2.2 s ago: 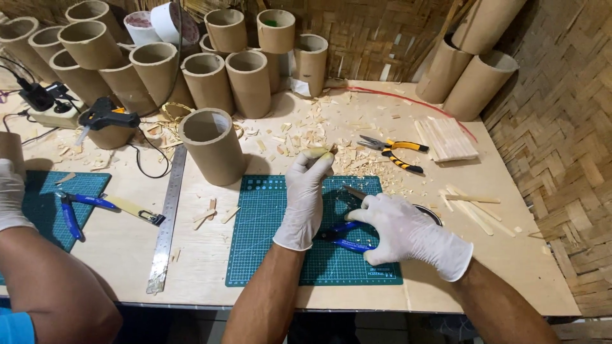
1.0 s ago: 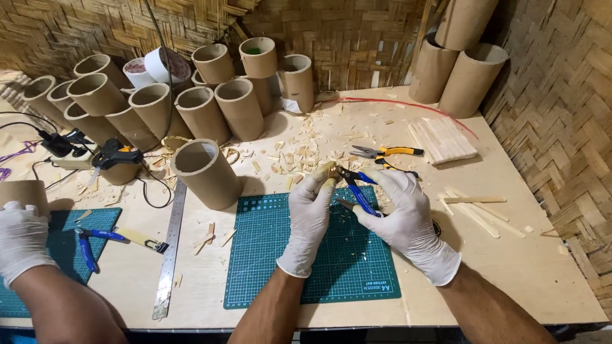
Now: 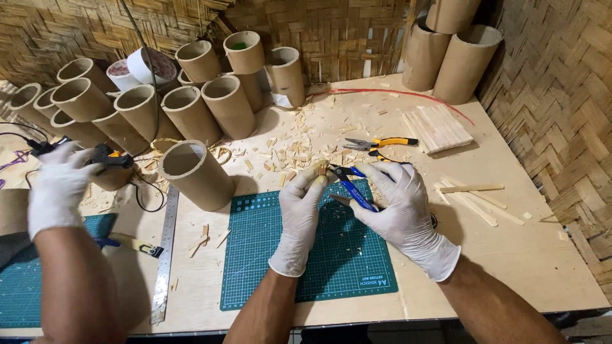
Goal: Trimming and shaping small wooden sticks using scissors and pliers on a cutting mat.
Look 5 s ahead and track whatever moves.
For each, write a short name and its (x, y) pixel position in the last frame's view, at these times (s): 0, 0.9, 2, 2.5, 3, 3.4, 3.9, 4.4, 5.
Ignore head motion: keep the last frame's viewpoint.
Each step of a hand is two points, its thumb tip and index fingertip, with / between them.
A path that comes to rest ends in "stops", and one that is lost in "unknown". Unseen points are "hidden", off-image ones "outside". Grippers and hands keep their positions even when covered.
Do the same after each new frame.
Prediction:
left hand: (326, 180)/(323, 162) (327, 181)/(329, 168) (322, 180)/(323, 165) (323, 181)/(329, 168) (320, 183)/(327, 173) (323, 184)/(330, 174) (323, 184)/(330, 175) (327, 184)/(332, 168) (325, 179)/(323, 162)
right hand: (353, 201)/(357, 163) (364, 193)/(357, 165) (366, 189)/(359, 163) (366, 192)/(355, 165) (369, 192)/(355, 165) (368, 192)/(354, 165) (369, 191)/(352, 164) (360, 194)/(355, 166) (353, 204)/(358, 164)

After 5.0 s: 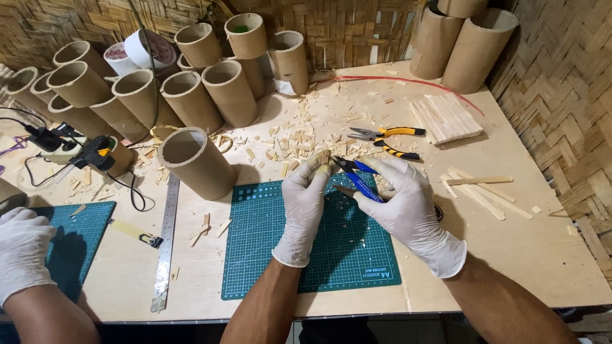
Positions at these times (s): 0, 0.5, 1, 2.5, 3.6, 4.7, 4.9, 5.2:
blue-handled cutting pliers: (357, 174) (356, 174) (359, 173) (361, 173) (360, 175) (360, 176) (372, 170) (392, 165)
small wooden stick piece: (328, 158) (330, 157) (333, 160) (333, 163) (334, 166) (331, 167) (333, 175) (345, 178)
left hand: (329, 169)/(326, 152) (331, 172)/(330, 153) (334, 175)/(334, 157) (332, 175)/(339, 164) (333, 180)/(340, 169) (332, 180)/(336, 167) (334, 180)/(338, 168) (345, 184)/(349, 177)
right hand: (356, 195)/(363, 154) (357, 194)/(360, 157) (363, 191)/(361, 159) (369, 190)/(365, 156) (366, 191)/(361, 159) (354, 187)/(358, 165) (358, 182)/(362, 156) (371, 179)/(374, 163)

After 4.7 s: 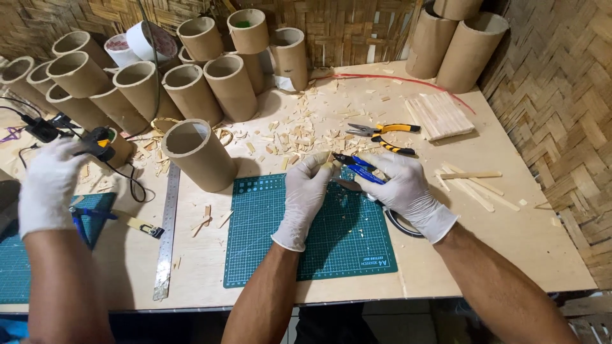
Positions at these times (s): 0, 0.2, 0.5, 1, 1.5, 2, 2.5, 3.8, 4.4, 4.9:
blue-handled cutting pliers: (359, 165) (370, 160) (389, 156) (382, 160) (383, 160) (376, 164) (385, 153) (379, 166) (347, 192) (320, 229)
small wooden stick piece: (331, 157) (333, 164) (344, 167) (357, 169) (357, 171) (350, 176) (326, 170) hidden (189, 242) (189, 242)
small wooden stick piece: hidden hidden hidden hidden hidden hidden hidden (287, 237) (289, 240) (283, 169)
left hand: (332, 169)/(336, 157) (334, 169)/(338, 158) (345, 173)/(349, 166) (353, 178)/(357, 175) (355, 181)/(354, 177) (346, 185)/(345, 181) (326, 176)/(325, 170) (229, 233)/(231, 232) (278, 241)/(276, 245) (270, 179)/(274, 172)
right hand: (353, 176)/(357, 155) (357, 172)/(361, 147) (369, 169)/(372, 154) (356, 173)/(365, 158) (361, 174)/(367, 159) (353, 177)/(359, 163) (369, 159)/(373, 147) (371, 170)/(374, 155) (337, 208)/(342, 184) (310, 239)/(310, 210)

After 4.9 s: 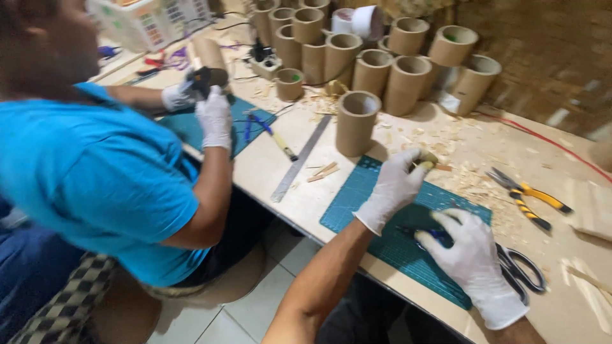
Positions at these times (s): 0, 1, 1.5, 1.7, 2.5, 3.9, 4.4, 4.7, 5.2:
black and white scissors: (512, 263) (512, 263) (512, 263) (506, 226) (495, 230) (481, 166) (479, 165) (482, 165) (495, 175)
small wooden stick piece: (440, 167) (470, 194) (459, 176) (458, 172) (448, 158) (449, 157) (449, 158) (451, 161) (458, 167)
left hand: (428, 168)/(433, 165) (469, 201)/(471, 196) (464, 181)/(462, 183) (461, 174)/(459, 176) (450, 162)/(449, 164) (454, 157)/(448, 164) (455, 164)/(448, 171) (458, 165)/(450, 172) (467, 166)/(460, 172)
right hand: (419, 237)/(433, 216) (476, 203)/(481, 195) (496, 262)/(520, 252) (504, 277)/(525, 256) (509, 281)/(530, 267) (459, 219)/(458, 221) (460, 221)/(459, 221) (460, 222)/(460, 222) (456, 224)/(470, 229)

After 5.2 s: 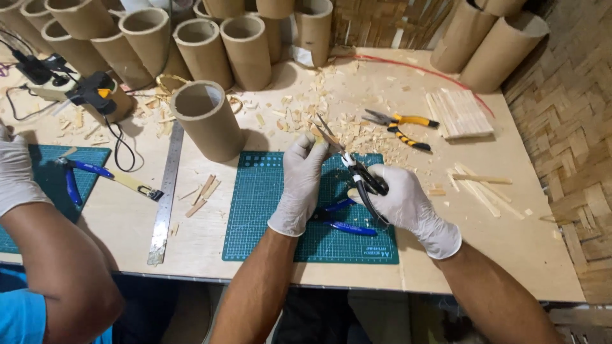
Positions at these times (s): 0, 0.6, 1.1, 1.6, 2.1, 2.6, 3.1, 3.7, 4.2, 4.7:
black and white scissors: (353, 169) (356, 168) (355, 166) (356, 167) (406, 145) (424, 133) (426, 137) (374, 165) (368, 171) (367, 170)
small wooden stick piece: (327, 137) (329, 133) (328, 131) (323, 134) (357, 153) (386, 161) (385, 163) (343, 124) (346, 127) (349, 129)
left hand: (334, 135)/(331, 143) (337, 133)/(334, 141) (339, 137)/(338, 144) (333, 140)/(331, 145) (358, 164)/(356, 164) (379, 177)/(383, 173) (379, 175)/(383, 173) (344, 140)/(343, 143) (348, 145)/(346, 153) (350, 149)/(349, 153)
right hand: (351, 192)/(365, 189) (350, 188)/(370, 191) (352, 185)/(368, 189) (357, 200)/(362, 185) (373, 170)/(385, 153) (386, 159)/(401, 149) (384, 158)/(402, 150) (364, 190)/(369, 189) (360, 193)/(363, 190) (359, 190)/(372, 199)

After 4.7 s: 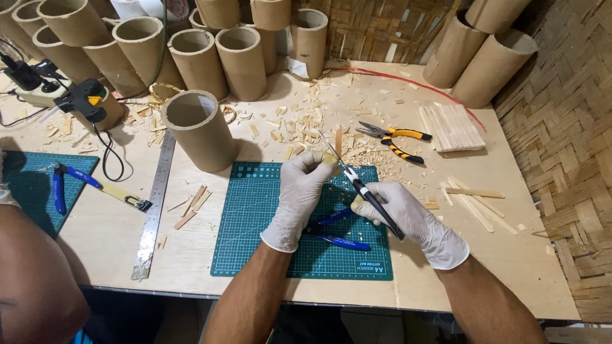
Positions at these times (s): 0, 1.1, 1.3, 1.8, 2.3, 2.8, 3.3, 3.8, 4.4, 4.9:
black and white scissors: (357, 183) (354, 185) (354, 182) (355, 182) (353, 185) (370, 171) (357, 185) stops
small wooden stick piece: (338, 143) (336, 146) (337, 144) (330, 152) (329, 163) (308, 148) (320, 153) (323, 148) (320, 150) (327, 151)
left hand: (339, 163)/(338, 167) (336, 163)/(336, 166) (335, 160)/(336, 164) (321, 145)/(310, 127) (326, 155)/(323, 154) (305, 138)/(303, 140) (316, 144)/(316, 149) (332, 153)/(331, 154) (329, 161)/(332, 165) (338, 163)/(339, 166)
right hand: (350, 204)/(362, 213) (348, 210)/(370, 216) (348, 208)/(371, 215) (355, 204)/(376, 199) (357, 205)/(372, 192) (364, 198)/(374, 194) (353, 211)/(363, 216) (352, 205)/(363, 213) (351, 209)/(360, 208) (351, 210)/(357, 212)

